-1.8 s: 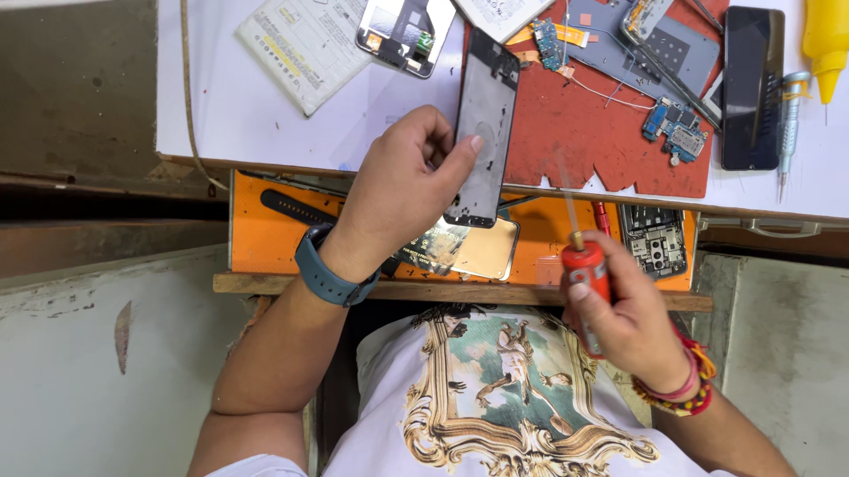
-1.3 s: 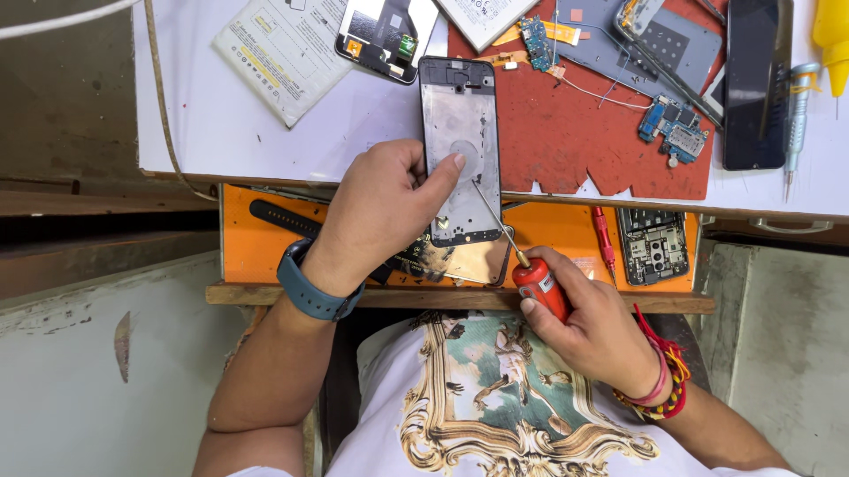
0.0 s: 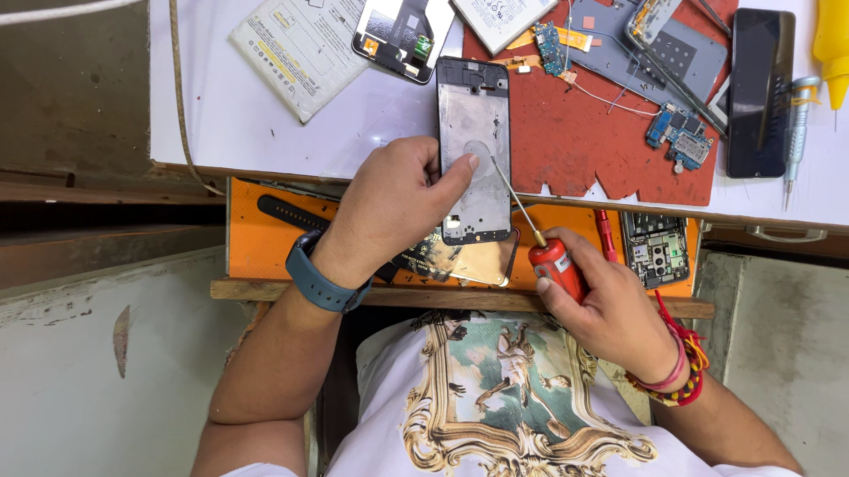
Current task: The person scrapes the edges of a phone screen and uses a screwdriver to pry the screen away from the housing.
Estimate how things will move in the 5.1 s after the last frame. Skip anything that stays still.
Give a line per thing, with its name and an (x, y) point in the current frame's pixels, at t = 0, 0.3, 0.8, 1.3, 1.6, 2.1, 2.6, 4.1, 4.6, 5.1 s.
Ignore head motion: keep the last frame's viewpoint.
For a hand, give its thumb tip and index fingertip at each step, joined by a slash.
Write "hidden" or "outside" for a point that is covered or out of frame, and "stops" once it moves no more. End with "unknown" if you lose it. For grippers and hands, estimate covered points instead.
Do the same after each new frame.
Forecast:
red electric screwdriver tool: (558, 272) (558, 271) (554, 255) (554, 249) (550, 247) (550, 253) (546, 298) (545, 309) (543, 298) (542, 295)
left hand: (475, 162)/(443, 192) (474, 163)/(439, 191) (474, 163)/(441, 194) (476, 164)/(442, 195) (475, 167)/(442, 195) (476, 167)/(441, 195) (478, 169)/(446, 213) stops
right hand: (545, 285)/(552, 235) (542, 284)/(551, 233) (539, 266)/(552, 214) (540, 260)/(554, 209) (535, 254)/(551, 210) (536, 262)/(550, 220) (533, 306)/(546, 261) (534, 317)/(547, 273) (530, 306)/(541, 264) (531, 305)/(538, 264)

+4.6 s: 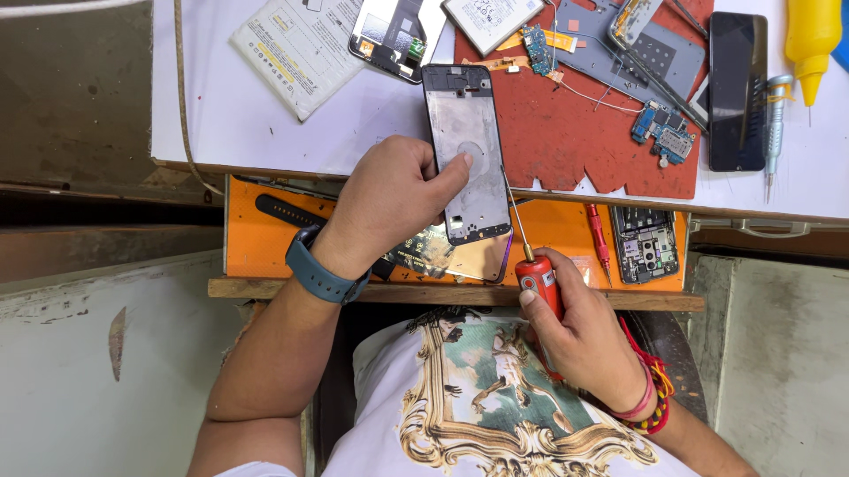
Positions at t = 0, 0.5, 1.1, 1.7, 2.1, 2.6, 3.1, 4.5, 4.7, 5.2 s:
phone frame with grey metal plate: (466, 152) (464, 153) (464, 154) (465, 157) (465, 155) (465, 155) (460, 174) (428, 178) (425, 183) (424, 189)
red electric screwdriver tool: (540, 289) (539, 287) (538, 274) (538, 262) (547, 270) (548, 262) (562, 279) (592, 286) (588, 284) (578, 279)
left hand: (471, 159)/(440, 204) (471, 160)/(437, 206) (472, 162)/(438, 208) (471, 162)/(441, 210) (471, 162)/(436, 206) (472, 158)/(440, 207) (461, 177)/(416, 206) (412, 150)/(407, 159) (416, 154)/(404, 164) (415, 160)/(404, 170)
right hand: (527, 297)/(537, 257) (528, 295)/(534, 257) (526, 283)/(531, 247) (523, 266)/(539, 228) (535, 270)/(526, 255) (535, 258)/(528, 248) (549, 287)/(550, 251) (580, 301)/(579, 258) (575, 301)/(578, 254) (564, 294)/(568, 247)

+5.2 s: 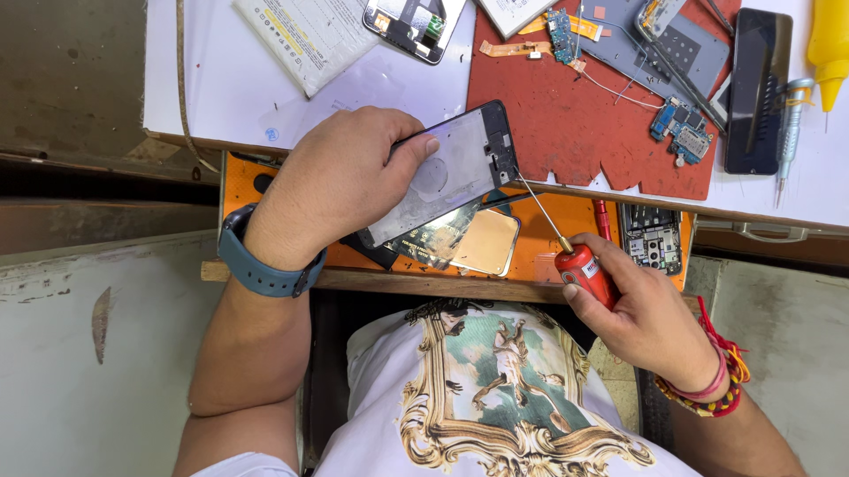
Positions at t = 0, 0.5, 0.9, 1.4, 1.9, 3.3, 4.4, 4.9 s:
phone frame with grey metal plate: (436, 174) (437, 175) (435, 175) (432, 174) (399, 186) (402, 175) stops
red electric screwdriver tool: (585, 276) (583, 265) (581, 262) (583, 262) (599, 269) (608, 235) (606, 222) (608, 216)
left hand: (430, 142)/(415, 152) (431, 142)/(414, 153) (429, 142)/(415, 152) (428, 142)/(417, 147) (418, 164)/(395, 148) (423, 157)/(385, 135) stops
right hand: (570, 290)/(576, 243) (568, 281)/(576, 231) (566, 278)/(575, 227) (566, 277)/(578, 226) (583, 289)/(583, 230) (591, 257)/(592, 196) (593, 247)/(588, 178) (596, 238)/(592, 173)

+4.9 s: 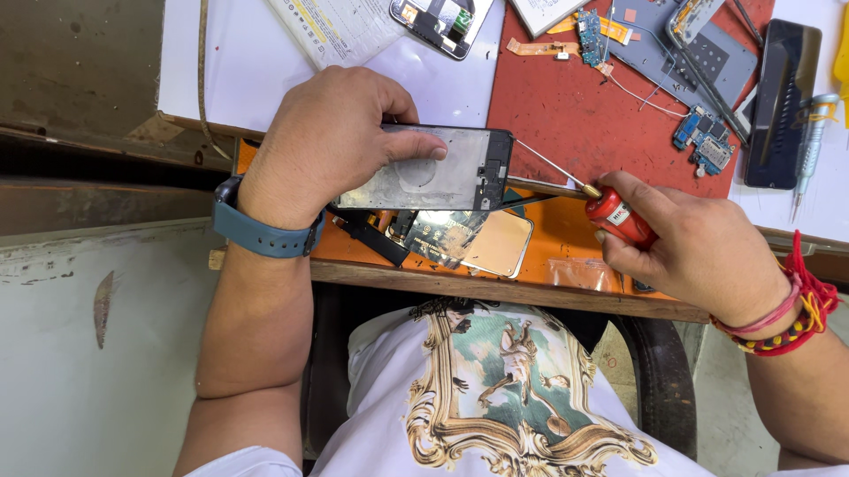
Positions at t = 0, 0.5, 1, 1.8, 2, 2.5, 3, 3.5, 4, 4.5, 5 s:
phone frame with grey metal plate: (421, 168) (419, 168) (419, 168) (423, 167) (423, 167) (422, 168) (424, 169) (497, 162) (492, 154) stops
red electric screwdriver tool: (621, 219) (621, 216) (618, 220) (611, 224) (610, 224) (608, 225) (601, 227) (675, 255) (612, 276) (572, 291) (557, 310)
left hand: (443, 151)/(404, 131) (443, 151)/(404, 128) (443, 148)/(404, 131) (446, 146)/(409, 126) (446, 148)/(407, 129) (444, 148)/(407, 129) (448, 144)/(410, 126) (525, 129)/(492, 125) (513, 119)/(496, 91) (543, 191)/(567, 190) (461, 167)/(488, 166)
right hand: (608, 240)/(607, 175) (607, 237)/(608, 176) (604, 238)/(602, 177) (598, 245)/(597, 182) (597, 246)/(595, 182) (595, 245)/(594, 183) (588, 246)/(588, 182) (653, 272)/(675, 211) (597, 296)/(605, 239) (556, 318)/(563, 248) (541, 343)/(553, 267)

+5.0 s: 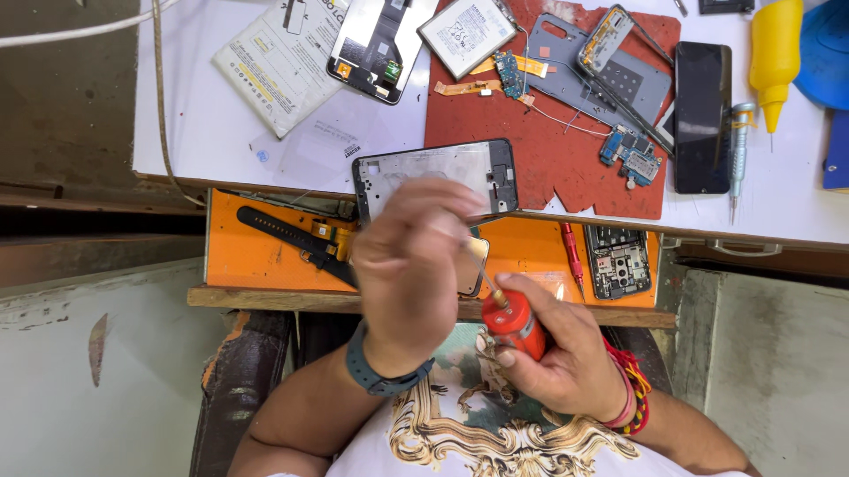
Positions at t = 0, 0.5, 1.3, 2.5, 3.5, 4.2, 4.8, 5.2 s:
phone frame with grey metal plate: (435, 182) (435, 182) (435, 182) (531, 224) (388, 119) (383, 123) (370, 161) (381, 207)
red electric screwdriver tool: (513, 323) (530, 320) (540, 310) (601, 259) (518, 320) (505, 321) (522, 308) (516, 324)
left hand: (391, 205)/(416, 202) (95, 218)/(156, 216) (391, 257)/(359, 132) (449, 288)/(496, 206) (342, 105)/(409, 70) (332, 123)/(404, 73) (379, 176)/(349, 108) (413, 227)/(324, 148)
right hand: (501, 355)/(508, 283) (519, 343)/(518, 288) (531, 322)/(533, 270) (601, 287)/(585, 203) (512, 336)/(500, 289) (499, 340)/(488, 295) (519, 318)/(511, 275) (514, 335)/(499, 293)

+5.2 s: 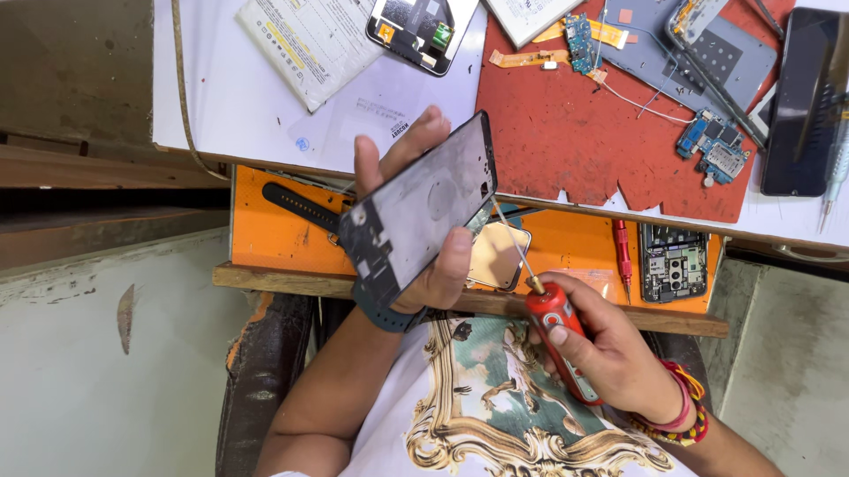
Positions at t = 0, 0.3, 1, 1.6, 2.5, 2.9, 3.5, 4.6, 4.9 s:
phone frame with grey metal plate: (424, 205) (418, 216) (421, 220) (430, 229) (416, 212) (444, 191) (455, 188) (446, 177) (468, 178)
red electric screwdriver tool: (556, 321) (548, 329) (552, 322) (555, 323) (589, 294) (617, 271) (593, 253) (590, 249) (606, 254)
left hand: (458, 224)/(362, 137) (446, 230)/(372, 166) (445, 230)/(382, 180) (451, 233)/(396, 205) (489, 257)/(374, 186) (527, 246)/(423, 174) (521, 231)/(435, 177) (500, 211)/(420, 171) (516, 218)/(444, 181)
right hand: (554, 333)/(538, 285) (543, 345)/(527, 297) (550, 331)/(533, 287) (553, 330)/(535, 285) (572, 315)/(582, 257) (600, 290)/(614, 235) (581, 264)/(603, 222) (591, 275)/(596, 246) (709, 237)/(716, 235)

